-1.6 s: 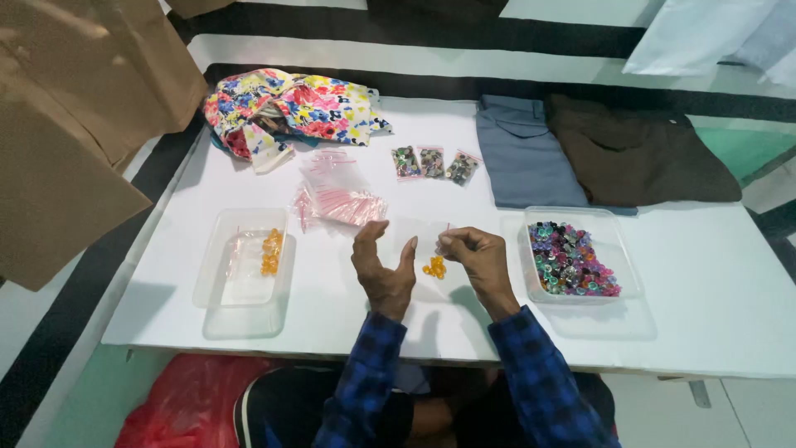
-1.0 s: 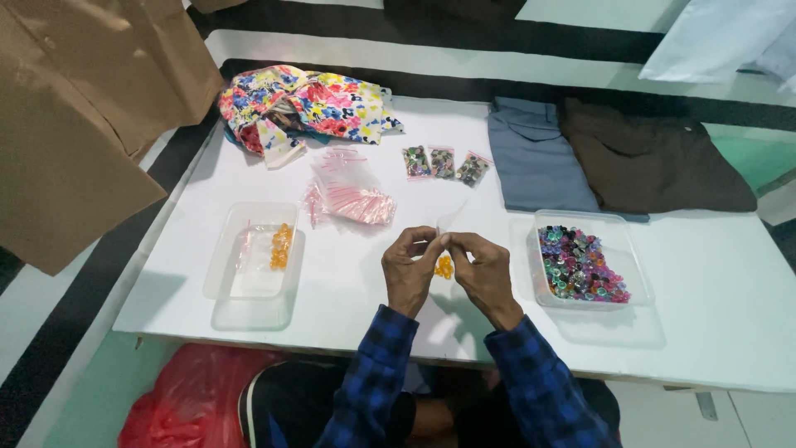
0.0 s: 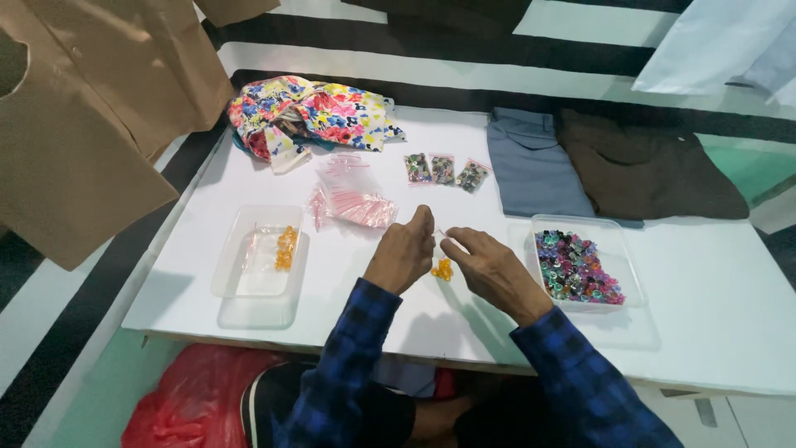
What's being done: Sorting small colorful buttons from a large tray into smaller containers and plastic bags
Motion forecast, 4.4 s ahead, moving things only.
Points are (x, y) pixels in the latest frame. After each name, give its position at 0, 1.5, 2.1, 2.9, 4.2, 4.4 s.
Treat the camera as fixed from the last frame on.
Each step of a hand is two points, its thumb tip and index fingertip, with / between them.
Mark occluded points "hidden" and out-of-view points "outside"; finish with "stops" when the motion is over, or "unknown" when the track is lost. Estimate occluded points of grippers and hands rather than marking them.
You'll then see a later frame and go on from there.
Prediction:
small clear zip bag: (439, 239) (439, 262) (426, 265) (414, 255) (423, 255) (423, 255)
left hand: (429, 244)/(429, 230) (433, 262)/(431, 255) (419, 258)/(423, 251) (405, 257)/(410, 248) (412, 258)/(416, 245) (415, 258)/(418, 246)
right hand: (456, 248)/(439, 244) (437, 273)/(443, 256) (431, 274)/(430, 231) (450, 271)/(447, 270) (443, 252)/(438, 241) (434, 253)/(430, 242)

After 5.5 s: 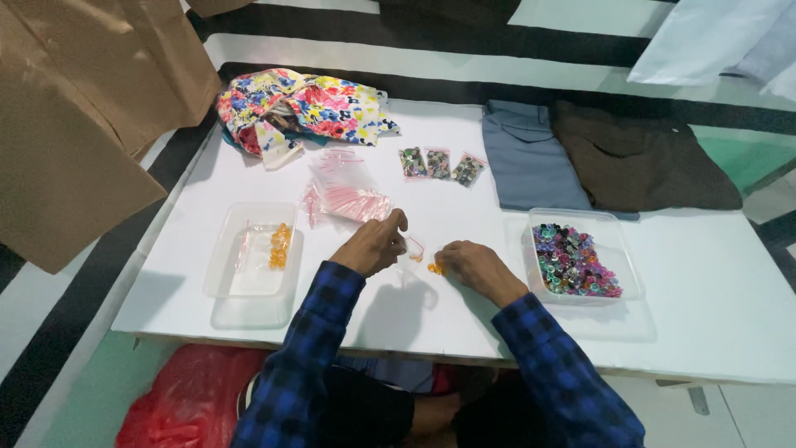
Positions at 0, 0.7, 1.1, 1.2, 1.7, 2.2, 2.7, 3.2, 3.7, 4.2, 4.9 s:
bunch of orange buttons: (435, 268) (435, 268) (435, 268) (435, 268) (432, 270) (415, 257) (422, 244) (420, 251) (412, 243) stops
right hand: (454, 263)/(445, 260) (436, 245)/(429, 235) (424, 251)/(414, 241) (425, 250)/(414, 242) (438, 280)/(430, 261) (436, 275)/(430, 267) (420, 239)/(418, 227) (420, 246)/(416, 239) (412, 245)/(415, 237) (416, 239)/(418, 235) (431, 248)/(422, 243)

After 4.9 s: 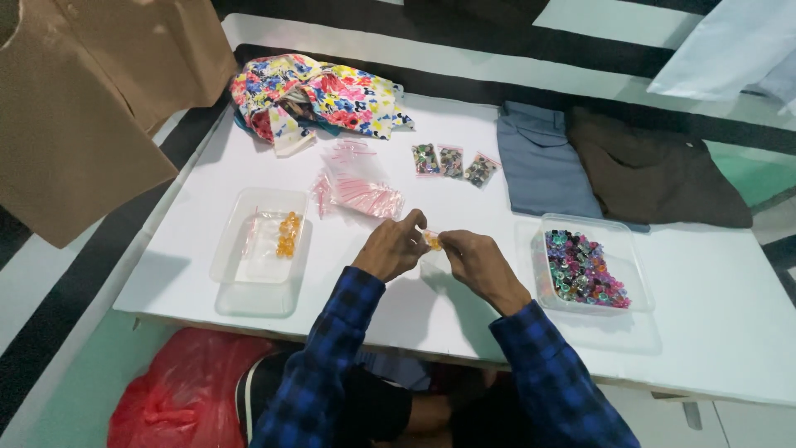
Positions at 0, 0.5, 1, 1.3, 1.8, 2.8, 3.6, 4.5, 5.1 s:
small clear zip bag: (432, 240) (435, 247) (433, 254) (430, 258) (406, 240) (270, 254) (277, 265) (278, 263) (267, 268)
bunch of orange buttons: (432, 241) (436, 254) (434, 263) (430, 269) (408, 254) (283, 261) (286, 279) (288, 274) (282, 279)
left hand: (423, 250)/(422, 229) (435, 245)/(428, 236) (436, 251)/(432, 240) (428, 246)/(429, 241) (396, 226)/(397, 224) (248, 257)/(241, 260) (252, 263)/(258, 253) (252, 248)/(240, 231) (486, 250)/(496, 239)
right hand: (445, 246)/(436, 240) (458, 245)/(446, 234) (443, 243)/(441, 234) (436, 244)/(435, 238) (408, 243)/(405, 219) (282, 247)/(279, 248) (267, 263)/(288, 270) (278, 250)/(282, 240) (538, 229)/(535, 222)

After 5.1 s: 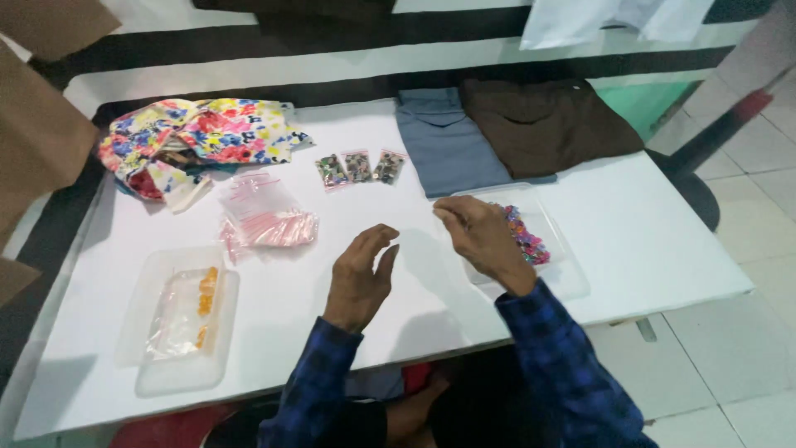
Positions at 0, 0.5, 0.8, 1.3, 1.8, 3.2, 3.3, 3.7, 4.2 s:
left hand: (394, 247)/(397, 234) (483, 226)/(492, 222) (486, 232)/(490, 222) (489, 236)/(491, 225) (492, 226)/(495, 223) (485, 242)/(487, 243) (483, 245)/(485, 245) (478, 240)/(474, 239) (479, 225)/(484, 218)
right hand: (436, 211)/(434, 204) (519, 221)/(509, 219) (510, 219)/(504, 215) (506, 210)/(503, 213) (511, 222)/(499, 223) (505, 223)/(497, 221) (507, 228)/(500, 218) (496, 228)/(494, 221) (509, 229)/(503, 223)

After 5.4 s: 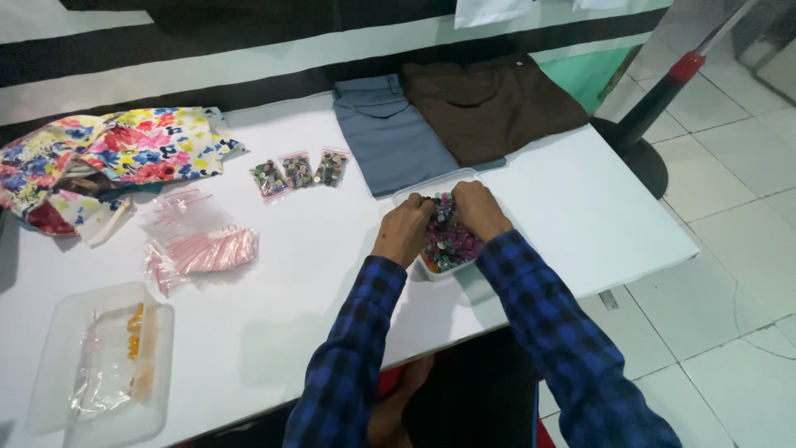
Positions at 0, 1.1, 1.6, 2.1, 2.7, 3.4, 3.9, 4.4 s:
few orange buttons: hidden hidden hidden hidden hidden (440, 212) (380, 237) (315, 264)
left hand: (425, 232)/(430, 215) (426, 224)/(432, 216) (428, 224)/(433, 217) (427, 222)/(432, 216) (436, 215)/(438, 207) (432, 218)/(431, 208) (426, 207)/(426, 203) (316, 269)/(313, 267)
right hand: (461, 208)/(461, 207) (458, 202)/(453, 202) (456, 202)/(458, 202) (456, 203)/(458, 204) (440, 211)/(434, 210) (439, 204)/(432, 206) (433, 208)/(429, 197) (326, 267)/(315, 257)

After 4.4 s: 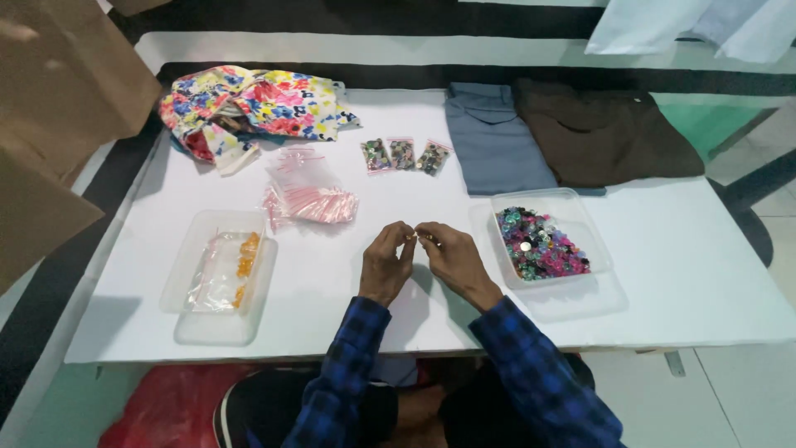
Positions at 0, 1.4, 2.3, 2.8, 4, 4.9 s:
few orange buttons: (415, 234) (394, 243) stops
left hand: (411, 239)/(412, 236) (392, 250)/(388, 233) (395, 254)/(377, 228) (488, 230)/(487, 221) (530, 248)/(532, 230) (524, 236)/(531, 224)
right hand: (421, 240)/(415, 228) (402, 247)/(399, 231) (405, 254)/(415, 226) (551, 217)/(549, 215) (549, 221)/(538, 226) (558, 234)/(552, 230)

